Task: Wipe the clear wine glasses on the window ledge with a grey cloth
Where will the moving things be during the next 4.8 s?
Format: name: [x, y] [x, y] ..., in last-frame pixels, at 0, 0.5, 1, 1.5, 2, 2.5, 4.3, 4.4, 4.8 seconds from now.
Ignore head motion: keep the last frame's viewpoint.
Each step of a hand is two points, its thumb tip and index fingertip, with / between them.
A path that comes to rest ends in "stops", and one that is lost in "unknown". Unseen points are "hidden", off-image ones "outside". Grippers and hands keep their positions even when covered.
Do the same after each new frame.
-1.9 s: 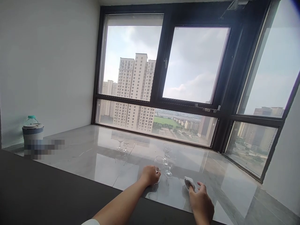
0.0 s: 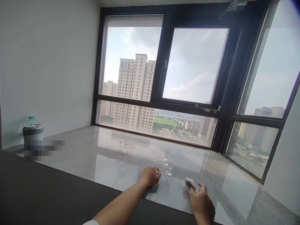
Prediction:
grey cloth: [190, 183] [190, 183] [190, 183] [190, 183] [190, 183] [190, 183] [161, 160] [161, 160] [154, 159]
right hand: [193, 182]/[198, 184] [193, 183]/[198, 183] [193, 183]/[198, 184] [193, 183]/[198, 184] [193, 183]/[198, 183] [193, 183]/[198, 184] [151, 158]/[158, 151] [151, 158]/[158, 151] [154, 160]/[160, 152]

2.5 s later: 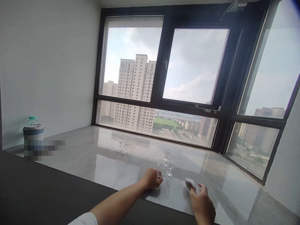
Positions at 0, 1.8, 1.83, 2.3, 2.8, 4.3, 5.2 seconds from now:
grey cloth: [191, 184] [161, 160] [162, 161] [154, 160] [163, 157] [181, 183] [196, 187]
clear wine glass: [161, 169] hidden hidden hidden hidden [149, 158] [157, 160]
right hand: [193, 184]/[199, 185] [151, 159]/[158, 152] [151, 159]/[158, 152] [154, 160]/[160, 152] [161, 156]/[173, 145] [183, 183]/[190, 179] [196, 189]/[209, 187]

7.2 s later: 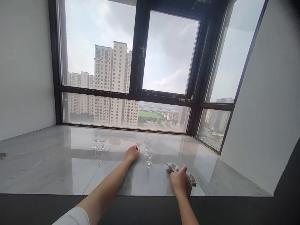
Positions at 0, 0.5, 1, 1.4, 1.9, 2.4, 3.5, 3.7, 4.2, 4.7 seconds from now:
clear wine glass: [103, 142] [103, 142] [103, 142] [103, 142] [103, 142] [102, 143] [129, 157] [129, 158] [131, 155] [131, 156]
left hand: [139, 150]/[137, 151] [138, 149]/[138, 150] [138, 149]/[138, 150] [138, 149]/[137, 150] [121, 147]/[122, 148] [102, 150]/[100, 149] [128, 161]/[127, 163] [129, 162]/[127, 165] [130, 161]/[130, 161] [131, 161]/[130, 163]

